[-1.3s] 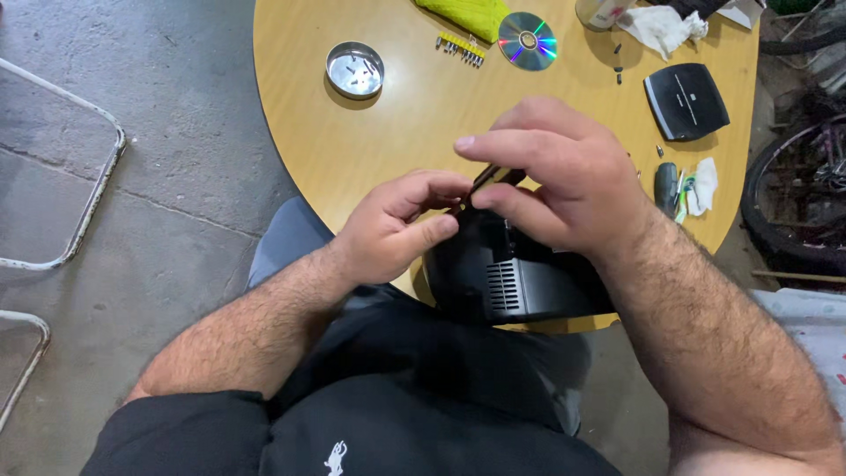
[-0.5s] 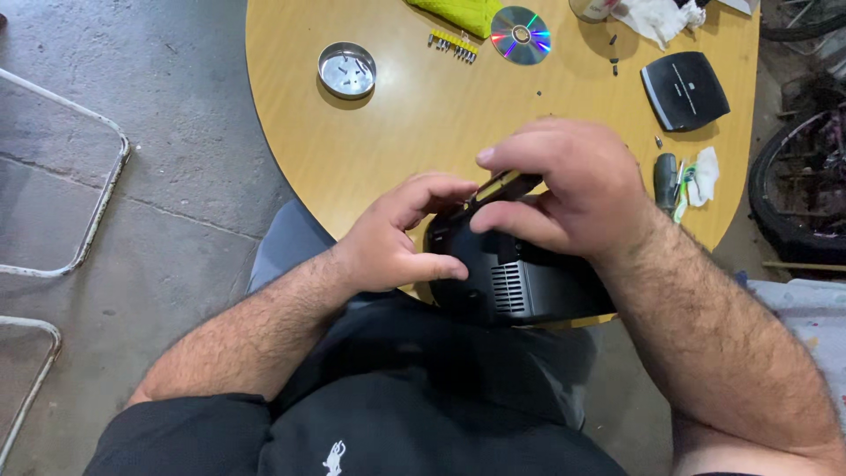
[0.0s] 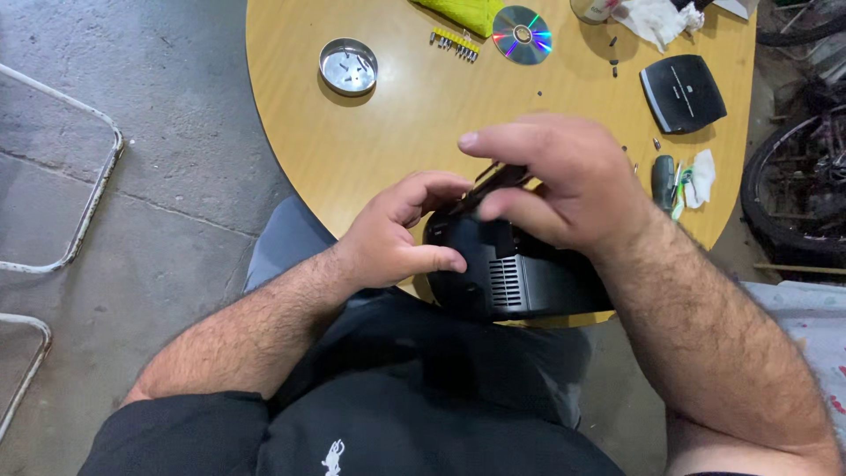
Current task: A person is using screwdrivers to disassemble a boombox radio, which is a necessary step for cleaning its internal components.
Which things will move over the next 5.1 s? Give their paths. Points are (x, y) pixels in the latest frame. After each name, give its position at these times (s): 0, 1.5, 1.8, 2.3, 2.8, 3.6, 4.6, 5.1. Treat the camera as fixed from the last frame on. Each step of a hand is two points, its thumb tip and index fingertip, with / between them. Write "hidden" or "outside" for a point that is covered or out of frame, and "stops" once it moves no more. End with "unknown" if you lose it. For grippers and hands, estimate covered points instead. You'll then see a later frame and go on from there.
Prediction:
black boombox radio: (524, 267) (527, 266) (536, 261) (542, 266) (540, 283) (522, 289) (519, 244) (528, 238)
black and yellow screwdriver: (481, 188) (484, 188) (533, 177) (569, 177) (624, 241) (566, 224) (490, 120) (503, 118)
left hand: (464, 267)/(467, 187) (481, 238)/(492, 185) (475, 336)/(459, 184) (476, 343)/(468, 197) (461, 340)/(468, 220) (423, 336)/(432, 221) (445, 287)/(448, 160) (453, 281)/(459, 151)
right hand: (481, 211)/(471, 144) (496, 184)/(475, 167) (554, 174)/(546, 130) (619, 163)/(643, 115) (709, 292)/(759, 204) (600, 281)/(652, 223) (472, 126)/(473, 96) (500, 112)/(513, 64)

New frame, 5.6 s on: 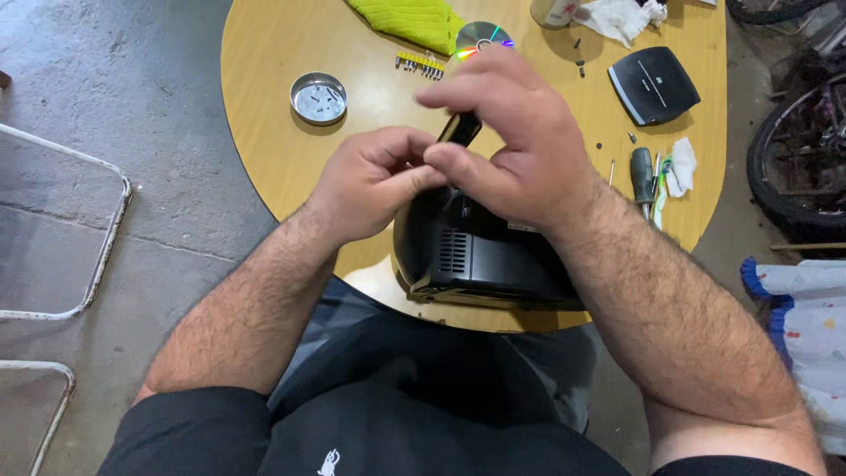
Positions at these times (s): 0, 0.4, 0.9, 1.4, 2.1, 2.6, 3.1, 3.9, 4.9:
black and yellow screwdriver: (449, 140) (436, 150) (450, 149) (435, 161) (444, 161) (414, 181) (444, 158) (421, 158) (418, 164)
left hand: (442, 173)/(445, 161) (436, 171)/(446, 141) (455, 185)/(422, 174) (435, 186)/(426, 174) (428, 314)/(430, 181) (438, 316)/(406, 185) (442, 310)/(415, 185) (436, 308)/(406, 183) (435, 309)/(410, 183)
right hand: (433, 146)/(424, 95) (453, 123)/(434, 128) (433, 151)/(437, 117) (462, 162)/(414, 132) (457, 146)/(436, 107) (421, 160)/(391, 162) (434, 159)/(456, 107) (407, 172)/(391, 119) (414, 163)/(399, 147)

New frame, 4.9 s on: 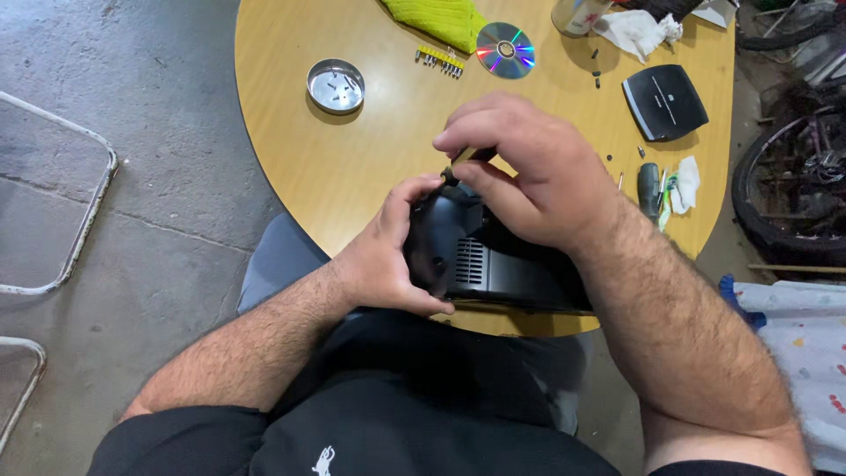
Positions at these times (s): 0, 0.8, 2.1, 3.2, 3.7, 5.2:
black boombox radio: (505, 258) (506, 254) (505, 249) (508, 236) (511, 235) (556, 148)
black and yellow screwdriver: (460, 164) (471, 149) (475, 152) (644, 75) (651, 205) hidden
left hand: (450, 310)/(435, 180) (448, 305)/(436, 179) (440, 271)/(446, 167) (428, 246)/(442, 138) (422, 284)/(433, 142) (476, 105)/(475, 48)
right hand: (457, 162)/(442, 145) (458, 145)/(475, 98) (482, 130)/(471, 110) (642, 69)/outside (645, 221)/(643, 220) (607, 216)/(672, 166)

